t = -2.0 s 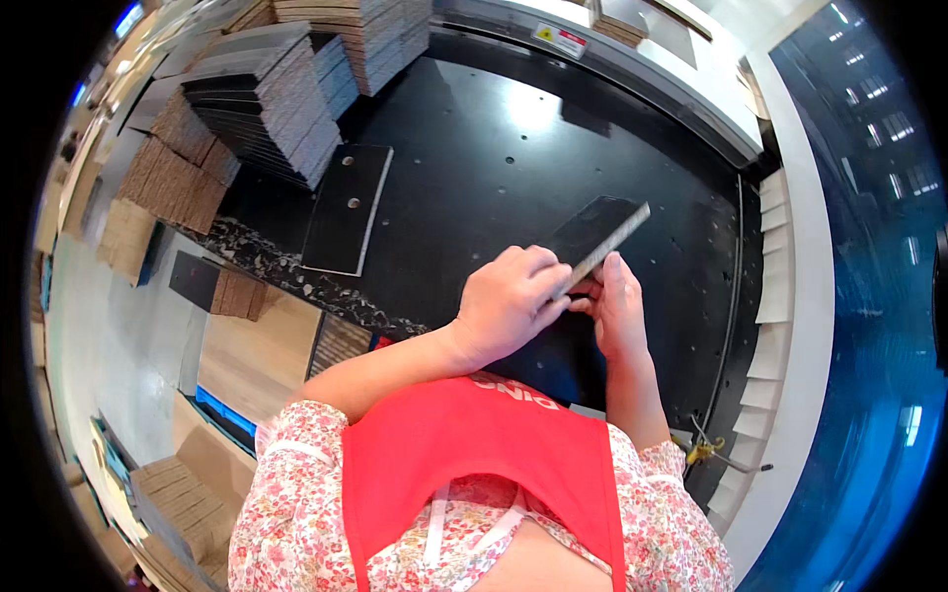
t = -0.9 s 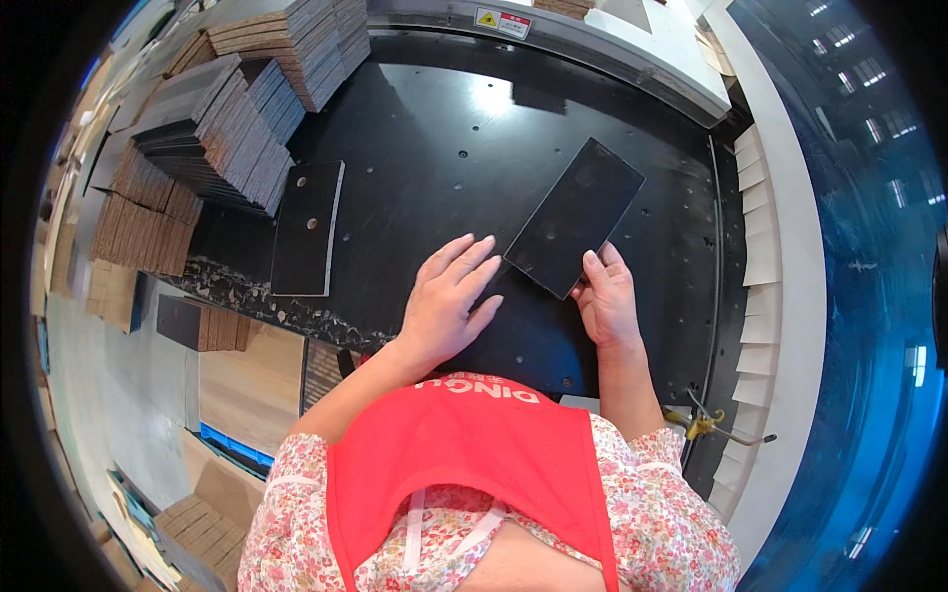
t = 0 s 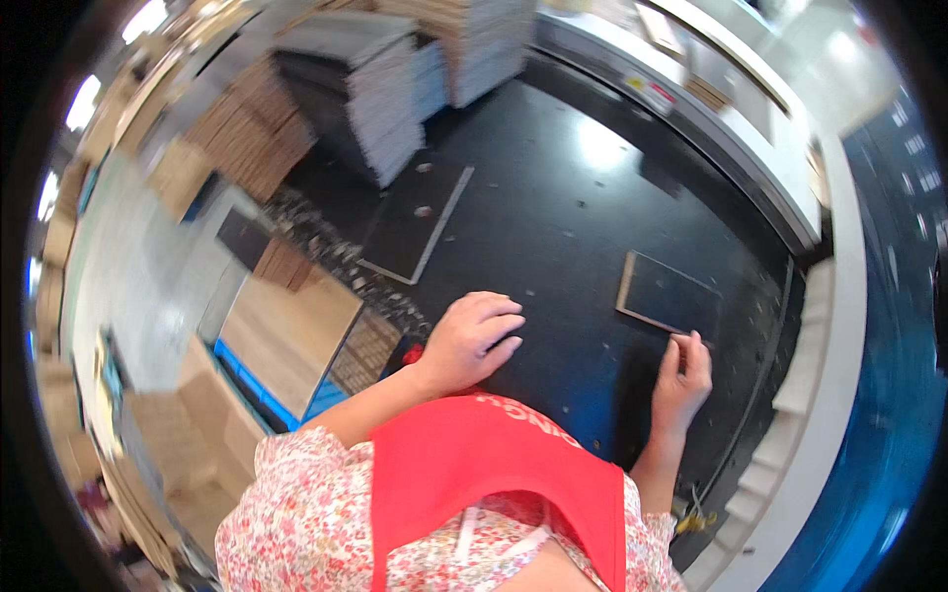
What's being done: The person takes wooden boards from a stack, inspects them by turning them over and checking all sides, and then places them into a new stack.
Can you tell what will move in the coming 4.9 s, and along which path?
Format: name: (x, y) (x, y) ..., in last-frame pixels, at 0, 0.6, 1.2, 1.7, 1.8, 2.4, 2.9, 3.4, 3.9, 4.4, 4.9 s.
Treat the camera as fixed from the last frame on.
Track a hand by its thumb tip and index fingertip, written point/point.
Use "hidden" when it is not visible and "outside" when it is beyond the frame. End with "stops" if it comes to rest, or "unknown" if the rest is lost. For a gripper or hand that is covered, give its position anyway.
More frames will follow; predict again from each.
black board with two holes: hidden hidden hidden hidden hidden hidden hidden (723, 169) (723, 169) (712, 166) (675, 172)
left hand: (514, 340)/(519, 320) (517, 339)/(519, 326) (511, 337)/(512, 326) (508, 337)/(510, 325) (508, 336)/(510, 325) (508, 336)/(510, 325) (508, 336)/(510, 325) (512, 332)/(512, 320) (621, 220)/(625, 198) (663, 182)/(664, 145) (611, 208)/(618, 177)
right hand: (672, 343)/(680, 329) (661, 328)/(668, 314) (659, 327)/(667, 315) stops

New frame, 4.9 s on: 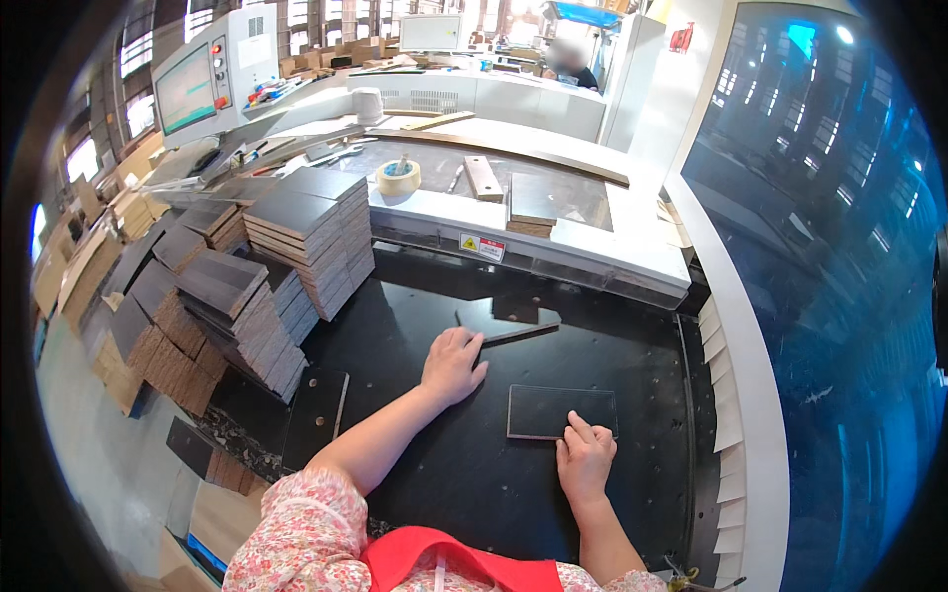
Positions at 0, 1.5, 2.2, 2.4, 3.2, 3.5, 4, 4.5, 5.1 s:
plain black rectangular board: (561, 414) (611, 351) (662, 313) (663, 309) (666, 315) (664, 313) (663, 315) (665, 310) hidden
black board with two holes: (507, 321) hidden (447, 364) (447, 364) (441, 365) (438, 366) (431, 369) (430, 383) (534, 414)
right hand: (559, 443)/(565, 431) (580, 372)/(606, 361) (662, 327)/(667, 329) (642, 316)/(666, 325) (636, 315)/(669, 327) (638, 313)/(669, 327) (636, 314)/(666, 326) (600, 359)/(623, 349) (552, 406)/(547, 401)

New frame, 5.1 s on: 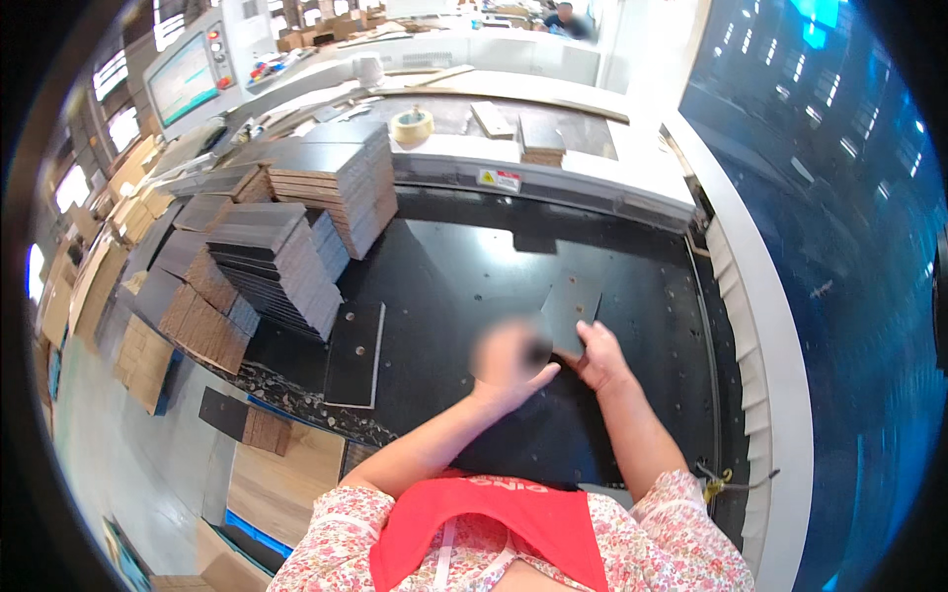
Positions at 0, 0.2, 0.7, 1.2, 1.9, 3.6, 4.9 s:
black board with two holes: (569, 315) (633, 303) (694, 276) (689, 259) (699, 256) (712, 239) (702, 279)
left hand: (549, 368)/(530, 329) (498, 363)/(488, 340) unknown
right hand: (580, 321)/(574, 318) (648, 311)/(644, 311) (699, 293)/(702, 287) (695, 281)/(699, 279) (706, 279)/(711, 273) (724, 257)/(734, 254) (714, 235)/(719, 229)

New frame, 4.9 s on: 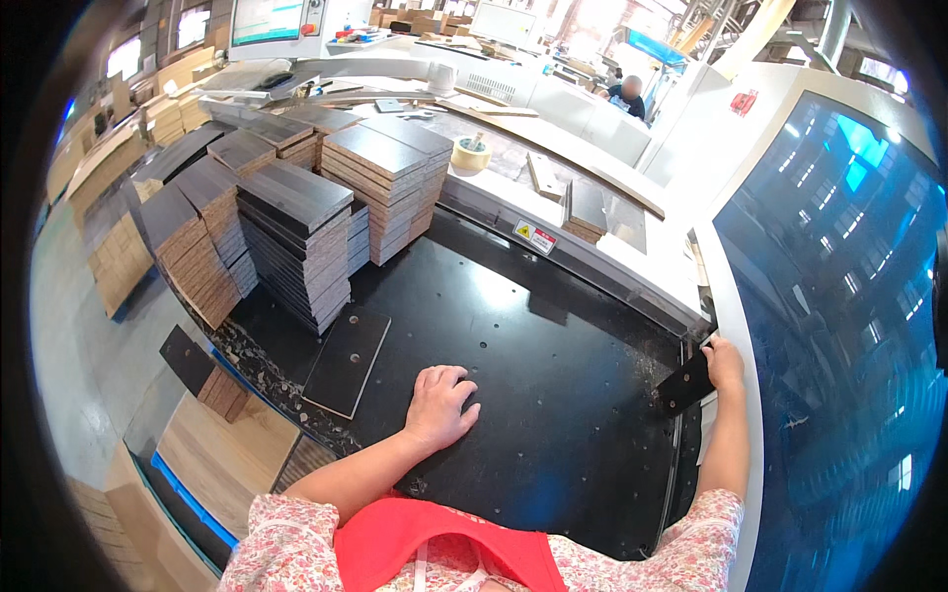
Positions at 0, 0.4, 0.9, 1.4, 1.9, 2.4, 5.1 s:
black board with two holes: (686, 383) (682, 368) (665, 374) (659, 369) (660, 353) (665, 374) (638, 411)
right hand: (709, 347)/(715, 342) (708, 340)/(715, 337) (692, 334)/(698, 329) (687, 329)/(693, 328) (694, 325)/(700, 316) (692, 367)/(701, 348) (641, 448)/(680, 430)

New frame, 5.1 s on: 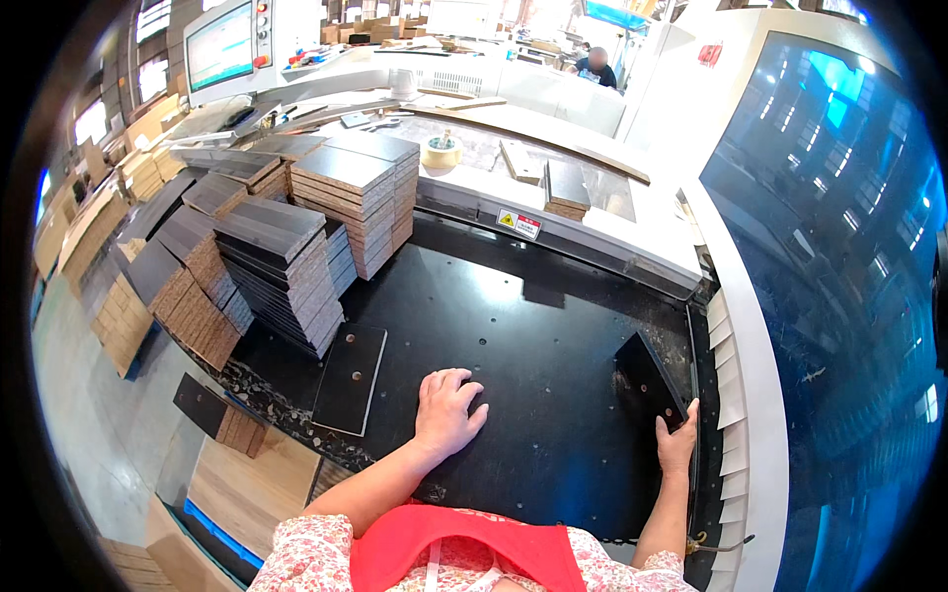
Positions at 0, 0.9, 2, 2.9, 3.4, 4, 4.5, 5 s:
black board with two holes: (652, 382) (653, 338) (626, 314) (486, 421) (350, 382) (352, 380) stops
yellow air blow gun: (693, 545) (693, 545) (693, 545) (693, 545) (693, 545) (682, 540) (565, 526) (719, 525)
right hand: (660, 420)/(697, 395) (656, 344)/(667, 342) (627, 334)/(630, 335) (526, 397)/(520, 383) (632, 501)/(635, 492) (667, 526)/(675, 530) (566, 554)/(567, 538) (702, 514)/(694, 518)

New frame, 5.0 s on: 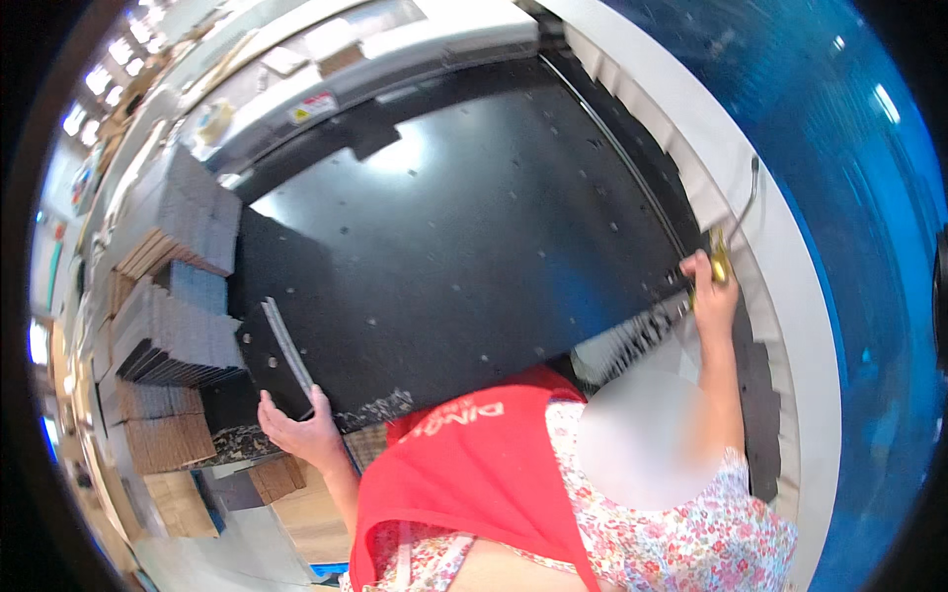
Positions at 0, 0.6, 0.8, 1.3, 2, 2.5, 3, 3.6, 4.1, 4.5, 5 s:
dark striped wood-grain board: (136, 321) (136, 321) (136, 321) (136, 321) (139, 354) (139, 355) (150, 313) (277, 254) (315, 241) (375, 238) (452, 185)
yellow air blow gun: (720, 260) (702, 298) (690, 304) hidden hidden hidden (690, 305) stops
left hand: (309, 391)/(262, 391) (320, 386)/(266, 382) (322, 392)/(267, 390) (176, 337)/(129, 368) (152, 390)/(141, 397) (148, 394)/(153, 382) (164, 391)/(162, 361) (266, 331)/(279, 303) (313, 316)/(321, 286) (364, 307)/(372, 279) (385, 304)/(391, 284)
right hand: (694, 255)/(689, 263) (665, 328)/(689, 313) (624, 329)/(637, 332) (502, 313)/(514, 301) (498, 302)/(505, 289) (498, 303)/(505, 291) (496, 303)/(511, 301) (498, 303)/(505, 292) (497, 304)/(497, 286) (467, 260)/(460, 220) (457, 198)/(456, 201)

